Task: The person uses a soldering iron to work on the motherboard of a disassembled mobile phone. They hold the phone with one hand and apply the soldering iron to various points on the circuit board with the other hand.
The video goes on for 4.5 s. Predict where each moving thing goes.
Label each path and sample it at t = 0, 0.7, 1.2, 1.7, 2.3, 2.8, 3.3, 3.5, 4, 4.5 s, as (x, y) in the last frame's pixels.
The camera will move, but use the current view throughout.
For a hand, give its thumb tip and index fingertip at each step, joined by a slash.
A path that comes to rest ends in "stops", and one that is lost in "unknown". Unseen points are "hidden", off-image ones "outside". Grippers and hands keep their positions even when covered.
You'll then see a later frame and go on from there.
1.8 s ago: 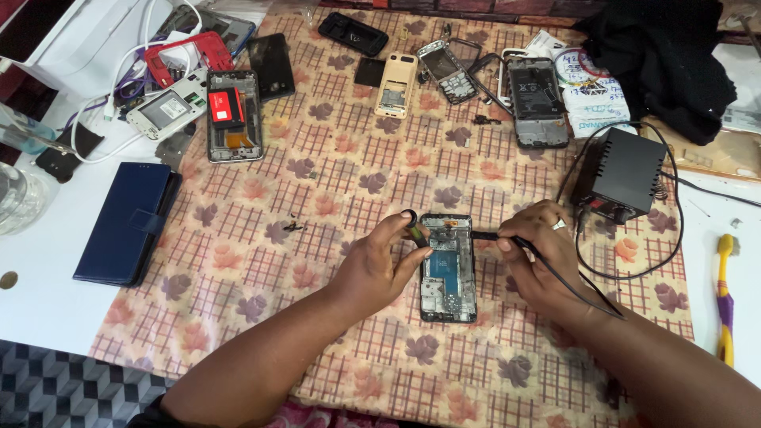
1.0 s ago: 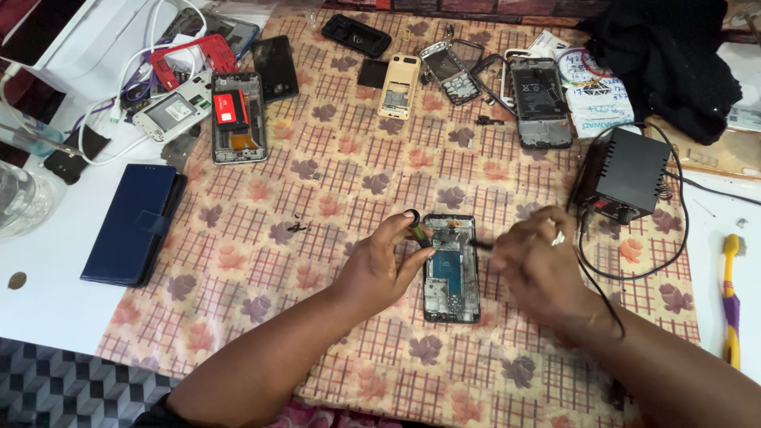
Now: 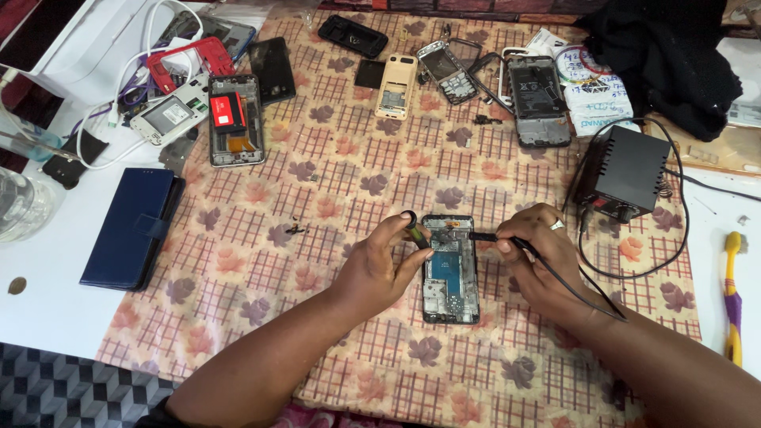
black corded soldering iron: (491, 238) (489, 244) (493, 236) (492, 236) (494, 232) (495, 231) (496, 230) (495, 229) (495, 228) (502, 225)
right hand: (497, 243)/(502, 235) (492, 249)/(496, 250) (504, 239)/(504, 230) (501, 240)/(502, 232) (506, 233)/(506, 225) (507, 233)/(509, 224) (521, 232)/(511, 225) (520, 228)/(509, 225) (517, 227)/(508, 226) (528, 223)/(519, 222)

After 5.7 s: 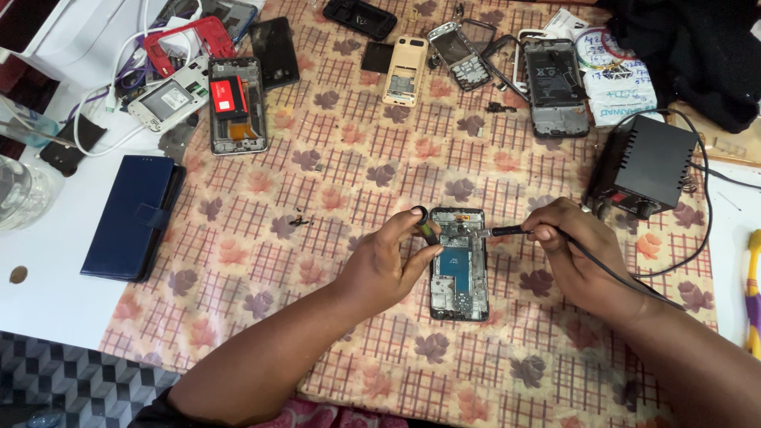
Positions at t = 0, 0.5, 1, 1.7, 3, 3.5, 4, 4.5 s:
black corded soldering iron: (514, 231) (512, 234) (502, 249) (513, 241) (518, 258) (515, 235) (520, 283) (517, 281)
small black and yellow screwdriver: (427, 231) (427, 231) (428, 231) (428, 231) (422, 208) (433, 225) (427, 207) (431, 213)
left hand: (437, 254)/(416, 211) (437, 254)/(418, 213) (436, 254)/(417, 214) (437, 255)/(417, 217) (430, 228)/(413, 198) (439, 247)/(424, 216) (433, 222)/(416, 200) (434, 222)/(427, 207)
right hand: (537, 228)/(529, 225) (533, 235)/(530, 228) (513, 262)/(519, 254) (535, 240)/(533, 234) (532, 263)/(534, 251) (528, 248)/(528, 236) (533, 288)/(538, 279) (535, 288)/(534, 272)

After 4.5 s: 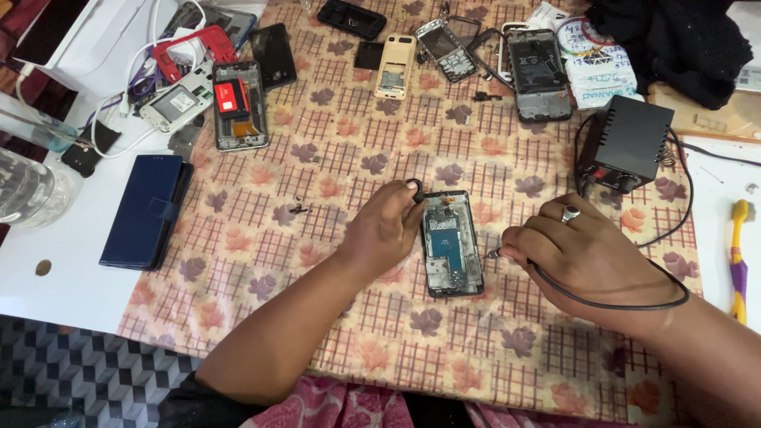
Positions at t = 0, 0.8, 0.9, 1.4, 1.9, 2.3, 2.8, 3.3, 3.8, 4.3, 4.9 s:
black corded soldering iron: (499, 252) (501, 229) (501, 218) (506, 195) (518, 191) (521, 193) (541, 189) (532, 183) (529, 175) (528, 175) (519, 181)
opened phone with blue circuit board: (452, 244) (456, 234) (457, 233) (457, 224) stops
small black and yellow screwdriver: (417, 194) (414, 197) (410, 203) (432, 232) (414, 212) (418, 215) (414, 205) (416, 210) (419, 215) (409, 207) (423, 214)
left hand: (423, 204)/(411, 186) (412, 218)/(406, 196) (411, 227)/(405, 196) (438, 261)/(427, 211) (426, 237)/(404, 195) (428, 240)/(410, 198) (422, 221)/(402, 194) (425, 230)/(404, 194) (426, 235)/(412, 203) (424, 224)/(400, 191) (434, 230)/(417, 200)
right hand: (517, 257)/(515, 242) (514, 236)/(516, 224) (513, 226)/(514, 216) (523, 195)/(520, 190) (543, 194)/(539, 187) (535, 195)/(539, 186) (558, 182)/(565, 179) (545, 180)/(553, 177) (543, 177)/(547, 174) (543, 177)/(547, 171) (529, 186)/(536, 178)

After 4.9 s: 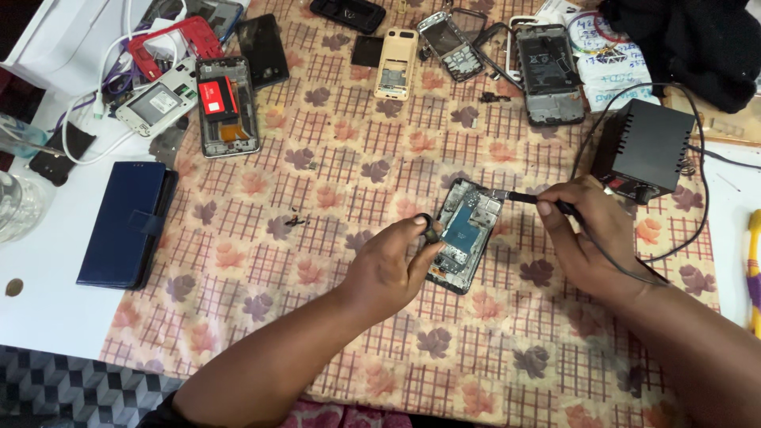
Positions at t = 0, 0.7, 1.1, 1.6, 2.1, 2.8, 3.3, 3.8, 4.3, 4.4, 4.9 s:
black corded soldering iron: (530, 199) (539, 201) (542, 203) (533, 203) (539, 208) (537, 202) (534, 202) (532, 201) (530, 202) (530, 202) (516, 212)
small black and yellow screwdriver: (428, 232) (435, 222) (454, 222) (428, 224) (434, 228) stops
left hand: (439, 248)/(423, 219) (444, 245)/(428, 207) (459, 246)/(453, 209) (438, 245)/(417, 209) (442, 247)/(422, 213) (445, 250)/(430, 222) (446, 252)/(431, 226) stops
right hand: (542, 204)/(550, 196) (557, 199)/(551, 175) (557, 203)/(551, 190) (550, 206)/(546, 196) (559, 215)/(556, 200) (554, 207)/(555, 195) (549, 207)/(551, 195) (548, 208)/(549, 194) (545, 209)/(545, 194) (543, 209)/(543, 195) (531, 228)/(530, 213)

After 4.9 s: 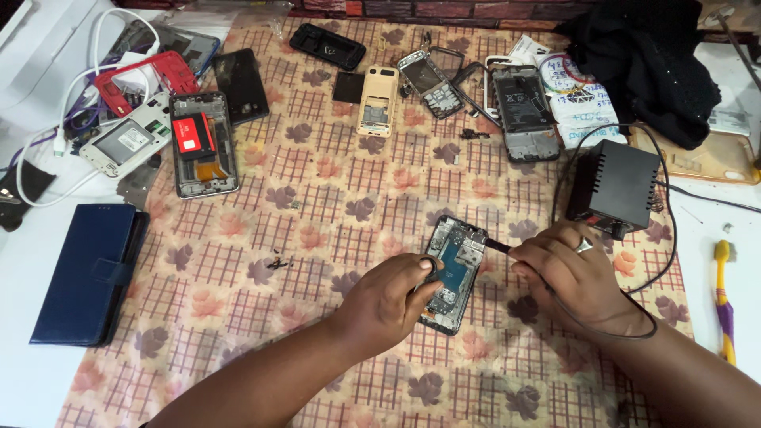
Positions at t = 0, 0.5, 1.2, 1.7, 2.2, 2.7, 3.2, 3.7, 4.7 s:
black corded soldering iron: (503, 247) (501, 249) (522, 229) (525, 230) (522, 230) (520, 230) (513, 234) (525, 232) (522, 232)
right hand: (518, 263)/(518, 249) (513, 268)/(514, 255) (538, 231)/(538, 224) (546, 231)/(540, 225) (537, 233)/(536, 225) (534, 234)/(533, 227) (529, 239)/(526, 230) (542, 232)/(540, 225) (536, 234)/(537, 228)

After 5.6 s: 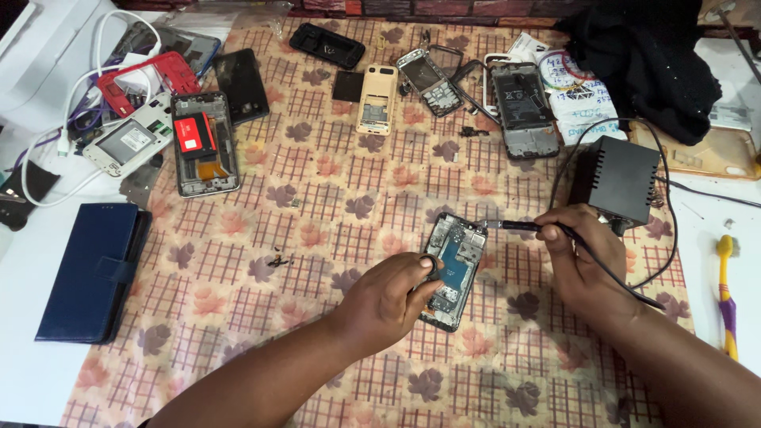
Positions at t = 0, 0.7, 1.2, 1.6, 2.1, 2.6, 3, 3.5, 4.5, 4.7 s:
black corded soldering iron: (527, 226) (521, 228) (521, 229) (515, 234) (527, 227) (523, 230) (515, 225) (483, 207) stops
right hand: (546, 228)/(543, 223) (538, 230)/(538, 221) (537, 232)/(536, 225) (530, 237)/(530, 231) (545, 230)/(545, 221) (539, 229)/(536, 224) (529, 222)/(528, 216) (487, 195)/(490, 189) (492, 200)/(497, 193) (490, 200)/(496, 194)

